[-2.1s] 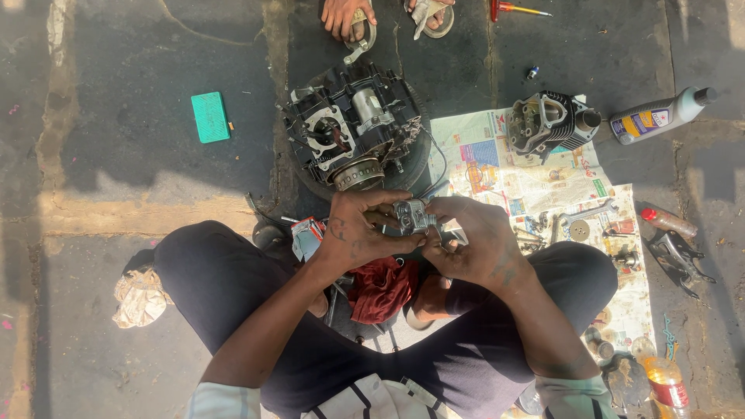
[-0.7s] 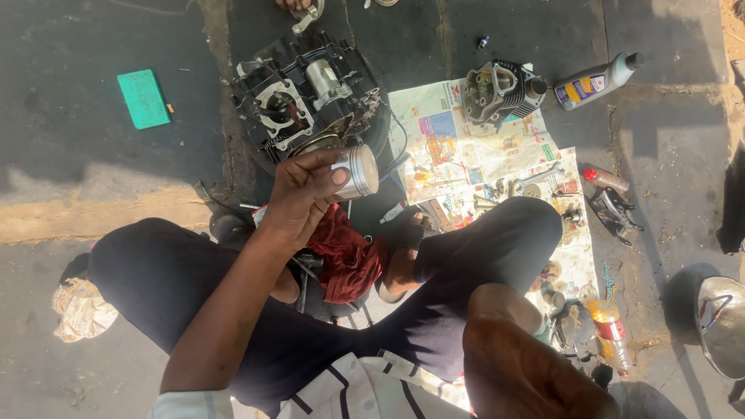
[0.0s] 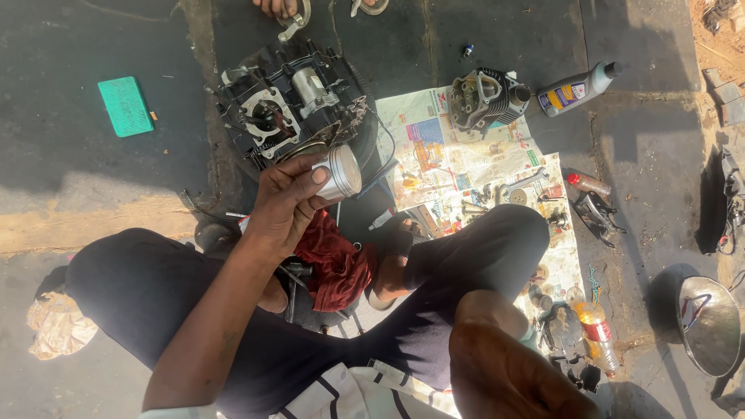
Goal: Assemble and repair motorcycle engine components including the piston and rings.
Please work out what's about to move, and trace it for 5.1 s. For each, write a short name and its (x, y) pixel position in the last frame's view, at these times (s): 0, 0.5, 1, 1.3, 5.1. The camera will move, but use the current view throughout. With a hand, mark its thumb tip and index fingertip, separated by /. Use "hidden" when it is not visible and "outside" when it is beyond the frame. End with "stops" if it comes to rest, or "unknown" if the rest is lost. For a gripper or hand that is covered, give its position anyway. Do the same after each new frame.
silver engine piston: (336, 173) (329, 166) (330, 172) (335, 174) (349, 201)
left hand: (322, 172)/(335, 159) (299, 150)/(333, 168) (297, 150)/(337, 175) (303, 154)/(337, 181) (318, 189)/(348, 189)
right hand: (510, 356)/(511, 296) (355, 197)/(338, 130) (350, 203)/(333, 139) (352, 204)/(338, 142) unknown

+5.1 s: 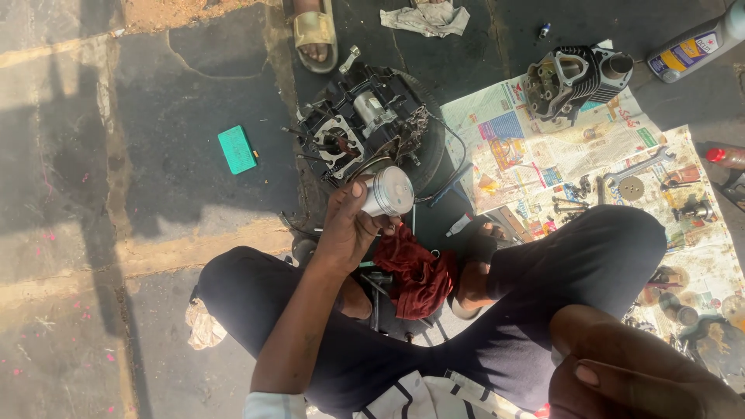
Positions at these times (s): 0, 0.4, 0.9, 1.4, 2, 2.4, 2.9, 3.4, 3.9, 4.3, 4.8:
silver engine piston: (388, 192) (388, 179) (408, 182) (417, 185) (414, 179) (390, 209) (347, 212) (340, 216) (334, 214) (330, 209) (337, 213)
thin dark piston ring: hidden hidden hidden hidden hidden (471, 71) (399, 164) (383, 178) (385, 177) (421, 176) (415, 200)
shiny silver piston ring: hidden hidden hidden hidden hidden (471, 71) (397, 163) (381, 176) (379, 177) (366, 172) (359, 177)
left hand: (354, 184)/(389, 181) (366, 186)/(385, 168) (411, 208)/(398, 168) (406, 192)/(405, 171) (404, 189)/(403, 164) (372, 174)/(387, 174) (353, 193)/(372, 184) (346, 195)/(362, 192) (348, 196)/(360, 192) (342, 188)/(351, 185) (350, 194)/(359, 193)

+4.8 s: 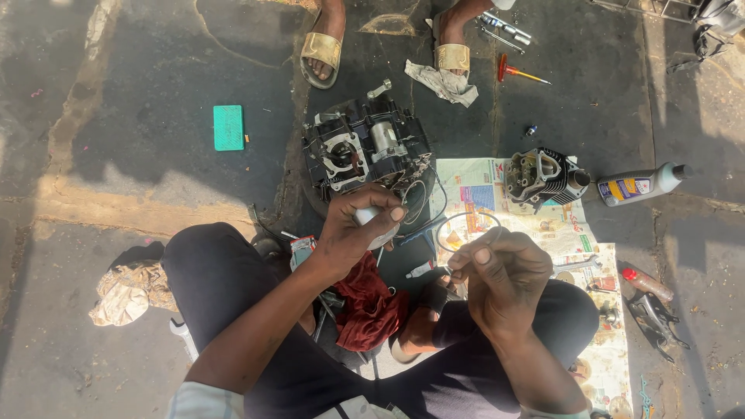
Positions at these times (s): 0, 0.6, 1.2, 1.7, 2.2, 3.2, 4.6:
silver engine piston: (377, 226) (380, 228) (377, 228) (379, 228) (392, 223) (445, 178) (436, 244)
thin dark piston ring: (468, 236) (417, 224) (415, 226) (412, 226) (455, 197) (569, 122) (437, 246)
shiny silver piston ring: (410, 201) (429, 207) (428, 209) (422, 202) hidden hidden hidden
left hand: (398, 213)/(403, 215) (400, 217)/(408, 220) (399, 216)/(407, 216) (398, 212)/(407, 212) (392, 208)/(397, 205) (444, 197)/(444, 162) (416, 250)/(442, 222)
right hand: (481, 252)/(482, 246) (430, 242)/(425, 239) (425, 246)/(420, 241) (421, 231)/(419, 232) (480, 206)/(486, 209) (569, 153)/(558, 142) (442, 266)/(446, 252)

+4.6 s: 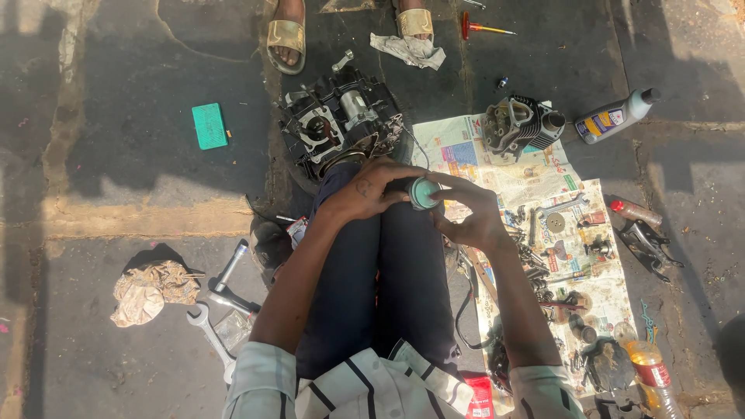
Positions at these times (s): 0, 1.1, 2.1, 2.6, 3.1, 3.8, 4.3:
silver engine piston: (424, 193) hidden hidden (466, 169) (505, 181) (509, 214) (462, 209)
thin dark piston ring: (425, 194) (436, 193) hidden hidden (517, 222) (493, 266) hidden
left hand: (407, 203)/(426, 171) (431, 208)/(426, 187) (377, 239)/(375, 228) (348, 247)/(344, 237) (505, 216)/(509, 160) (489, 259)/(485, 193) (447, 228)/(451, 189)
right hand: (434, 212)/(434, 197) (428, 206)/(442, 187) (481, 179)/(475, 178) (462, 170)/(467, 162) (535, 185)/(497, 191) (533, 243)/(492, 237) (459, 238)/(460, 219)

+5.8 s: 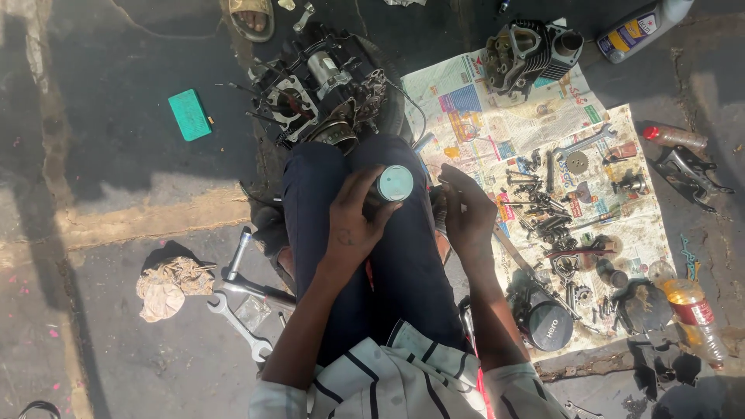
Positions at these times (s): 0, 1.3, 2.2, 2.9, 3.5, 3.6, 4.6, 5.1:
left hand: (401, 202)/(381, 166) (397, 215)/(391, 173) (398, 213)/(392, 172) (398, 214)/(392, 171) (396, 213)/(388, 170) (396, 213)/(388, 170) (393, 208)/(383, 165) (405, 212)/(396, 169)
right hand: (448, 182)/(445, 172) (410, 212)/(411, 202) (407, 210)/(412, 186) (409, 207)/(421, 185) (405, 204)/(421, 178) (406, 202)/(421, 177) (407, 197)/(418, 184) (410, 209)/(423, 179)

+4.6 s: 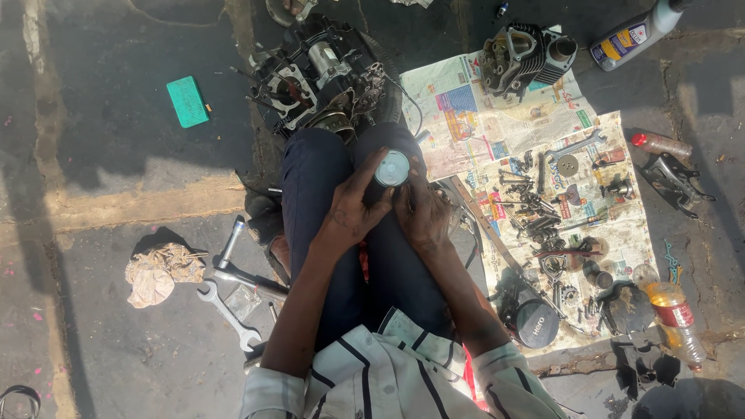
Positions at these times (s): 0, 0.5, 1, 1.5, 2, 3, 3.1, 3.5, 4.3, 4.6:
silver engine piston: (391, 169) (403, 173) (422, 191) (409, 201) (405, 207) (402, 211) (396, 209) (362, 137) (349, 152) (353, 152)
left hand: (392, 192)/(382, 149) (403, 196)/(395, 152) (427, 219)/(414, 161) (411, 216)/(407, 176) (418, 216)/(409, 183) (397, 230)/(403, 188) (398, 230)/(396, 185) (369, 153)/(361, 129) (347, 150)/(351, 140) (347, 149)/(352, 140)
right hand: (405, 183)/(417, 168) (408, 194)/(421, 163) (425, 208)/(430, 167) (412, 217)/(419, 183) (420, 216)/(419, 192) (416, 215)/(410, 193) (414, 214)/(408, 191) (392, 138)/(383, 135) (371, 161)/(358, 154) (375, 158)/(366, 157)

